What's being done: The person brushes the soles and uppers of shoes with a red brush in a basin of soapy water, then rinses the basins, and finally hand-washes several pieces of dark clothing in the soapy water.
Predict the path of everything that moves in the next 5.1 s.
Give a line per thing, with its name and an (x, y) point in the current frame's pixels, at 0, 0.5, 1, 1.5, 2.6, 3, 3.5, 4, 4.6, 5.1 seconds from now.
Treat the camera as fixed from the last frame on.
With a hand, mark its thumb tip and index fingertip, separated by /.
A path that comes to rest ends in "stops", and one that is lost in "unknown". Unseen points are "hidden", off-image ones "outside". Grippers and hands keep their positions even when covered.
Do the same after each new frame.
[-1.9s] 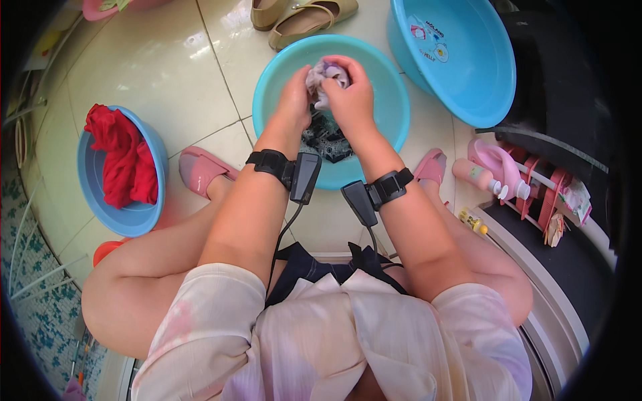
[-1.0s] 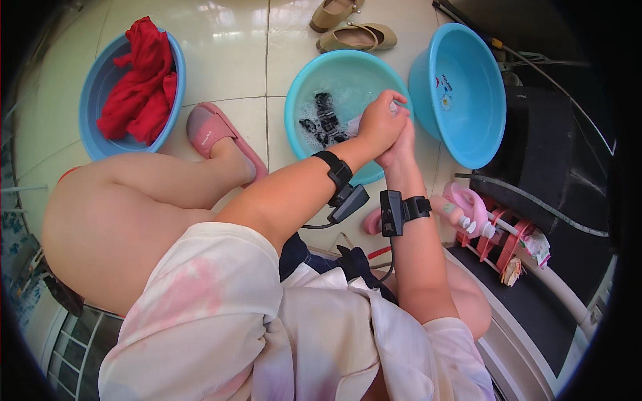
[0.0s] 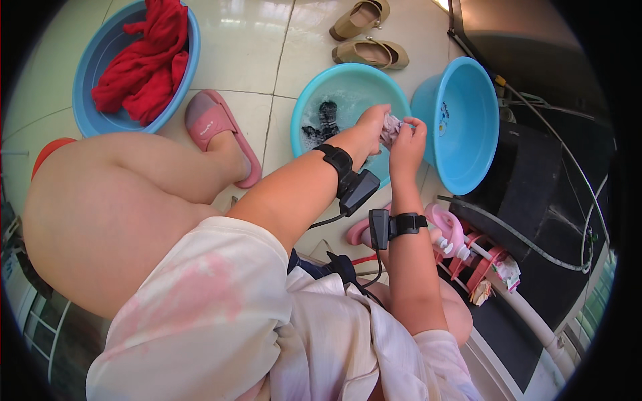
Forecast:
pale lilac socks: (390, 129) (376, 118) (361, 107) (345, 95) hidden (111, 194) (172, 151) (186, 146) (216, 135) (216, 135)
black patterned socks: (323, 123) (323, 123) (323, 123) (323, 123) (335, 158) (346, 188) (351, 176) (357, 163) (367, 138) (372, 126)
left hand: (376, 100)/(387, 115) (389, 108)/(406, 132) (377, 123)/(385, 127) (348, 64)/(354, 80) unknown
right hand: (402, 123)/(396, 122) (389, 127)/(390, 133) (379, 122)/(381, 133) (326, 155)/(341, 129) (341, 153)/(349, 145) (343, 153)/(352, 139) (346, 157)/(349, 145) (337, 160)/(342, 145) (342, 129)/(347, 126) (357, 127)/(365, 125)

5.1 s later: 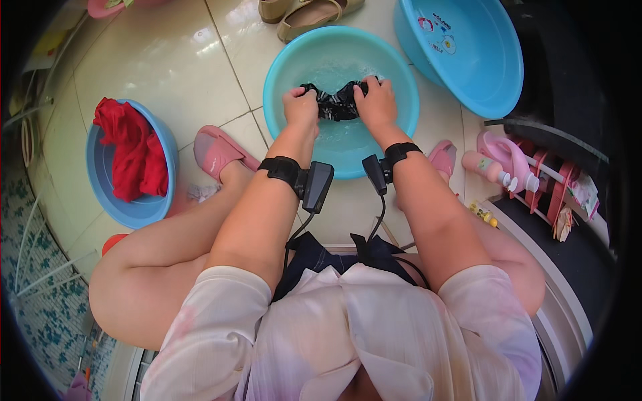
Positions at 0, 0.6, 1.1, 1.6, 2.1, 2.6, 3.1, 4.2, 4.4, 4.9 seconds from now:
black patterned socks: (335, 102) (323, 94) (333, 98) (308, 81) (322, 98) (333, 97) (312, 89) (334, 90) (337, 92) (338, 106)
left hand: (313, 86)/(303, 89) (317, 80)/(329, 77) (296, 84)/(298, 81) (308, 79)/(322, 80) (300, 77)/(314, 91) (301, 91)/(297, 93) (299, 87)/(306, 83) (301, 87)/(288, 86) (318, 105)/(327, 85) (327, 93)/(327, 99)
right hand: (356, 89)/(365, 82) (311, 82)/(324, 75) (348, 87)/(365, 72) (293, 91)/(307, 92) (329, 83)/(345, 75) (351, 84)/(364, 78) (296, 94)/(308, 89) (354, 82)/(369, 70) (346, 103)/(347, 66) (346, 97)/(335, 101)

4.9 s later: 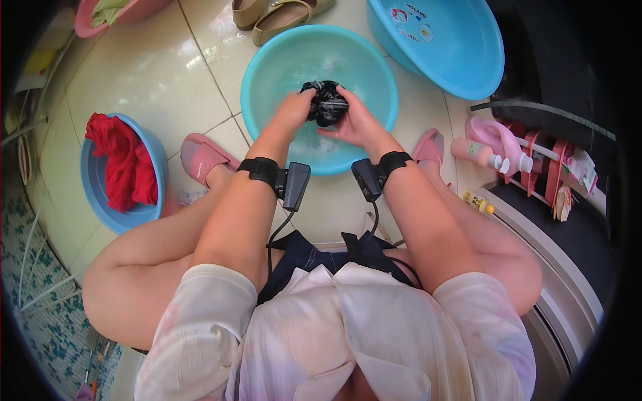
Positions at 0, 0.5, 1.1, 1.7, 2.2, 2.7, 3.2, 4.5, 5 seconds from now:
black patterned socks: (326, 103) (320, 101) (311, 103) (303, 108) (229, 185) stops
beige heeled shoe: (289, 18) (289, 18) (289, 18) (289, 18) (289, 18) outside (322, 78) (331, 94) (309, 88)
left hand: (314, 91)/(315, 98) (312, 65)/(333, 70) (308, 61)/(312, 83) (325, 83)/(313, 93) (249, 31)/(247, 30) (251, 10)/(251, 5) (300, 85)/(280, 76) (255, 71)/(239, 66) (260, 72)/(244, 67)
right hand: (332, 93)/(323, 99) (325, 97)/(305, 107) (311, 122)/(318, 123) (295, 143)/(308, 119) (254, 173)/(251, 154) (339, 67)/(334, 67) (325, 82)/(333, 63) (322, 112)/(331, 72) (311, 111)/(308, 80)

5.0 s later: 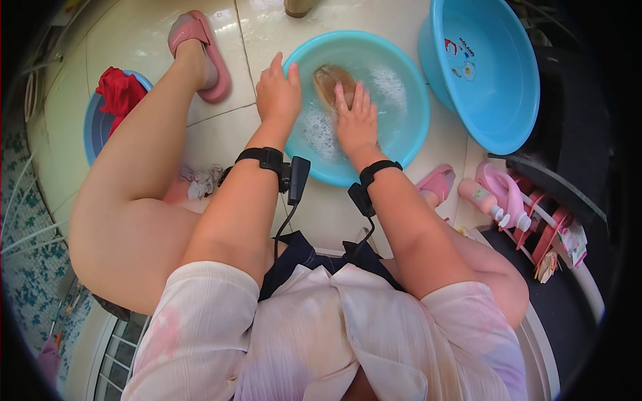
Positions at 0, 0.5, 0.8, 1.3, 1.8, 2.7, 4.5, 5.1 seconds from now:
beige heeled shoe: (337, 92) (356, 94) (395, 97) (350, 92) (337, 91) (448, 101) (390, 82) (441, 122)
beige heeled shoe: (299, 7) (299, 7) (299, 7) (299, 7) (299, 7) (299, 7) (297, 1) (347, 102)
left hand: (294, 66)/(278, 56) (303, 61)/(288, 52) (303, 61)/(288, 52) (303, 62)/(289, 54) (300, 65)/(285, 56) (312, 54)/(295, 48) (283, 38)/(267, 22) (304, 93)/(316, 94)
right hand: (333, 117)/(339, 85) (357, 120)/(369, 80) (382, 121)/(416, 81) (345, 125)/(355, 84) (337, 122)/(347, 86) (431, 128)/(485, 84) (393, 130)/(425, 54) (452, 157)/(488, 118)

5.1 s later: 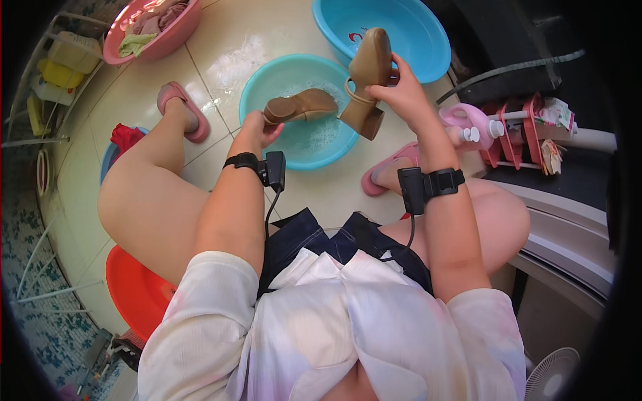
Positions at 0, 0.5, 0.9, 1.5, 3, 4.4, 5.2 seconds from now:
beige heeled shoe: (367, 82) (384, 100) (387, 106) (376, 105) (371, 102) (371, 101) (378, 78)
beige heeled shoe: (300, 106) (307, 99) (315, 108) (316, 112) (300, 99) (306, 101) (291, 77)
left hand: (269, 112)/(279, 112) (289, 106)/(278, 84) (302, 134)/(296, 101) (299, 132)/(313, 111) (297, 123)/(296, 101) (303, 124)/(299, 99) (297, 89)/(272, 51)
right hand: (372, 88)/(391, 55) (398, 102)/(406, 84) (396, 107)/(402, 92) (386, 106)/(392, 92) (380, 103)/(388, 87) (377, 102)/(388, 85) (387, 85)/(400, 61)

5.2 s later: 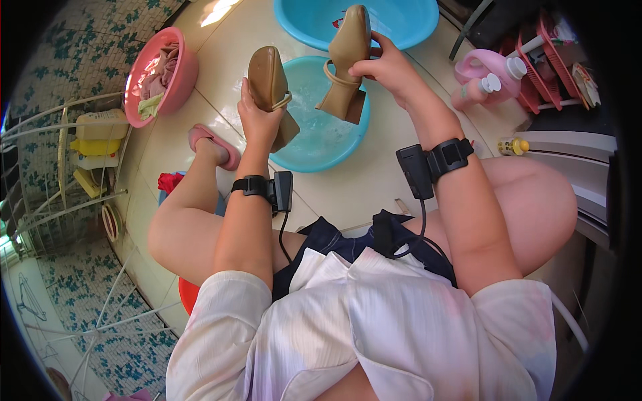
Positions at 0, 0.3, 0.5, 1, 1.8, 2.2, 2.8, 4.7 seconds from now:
beige heeled shoe: (346, 64) (354, 71) (364, 74) (341, 67) (337, 70) (330, 65) (353, 72) (271, 95)
beige heeled shoe: (272, 97) (287, 99) (287, 96) (276, 69) (274, 71) (260, 75) (285, 87) (267, 114)
left hand: (285, 103)/(247, 79) (295, 105)/(263, 88) (289, 104)/(271, 86) (271, 94)/(262, 54) (263, 93)/(251, 55) (254, 95)/(245, 63) (269, 97)/(284, 74) (246, 98)/(261, 93)
right hand: (353, 69)/(365, 34) (359, 76)/(372, 42) (367, 79)/(380, 46) (340, 79)/(353, 34) (333, 84)/(349, 36) (337, 67)/(345, 23) (373, 47)/(351, 51) (365, 84)/(372, 79)

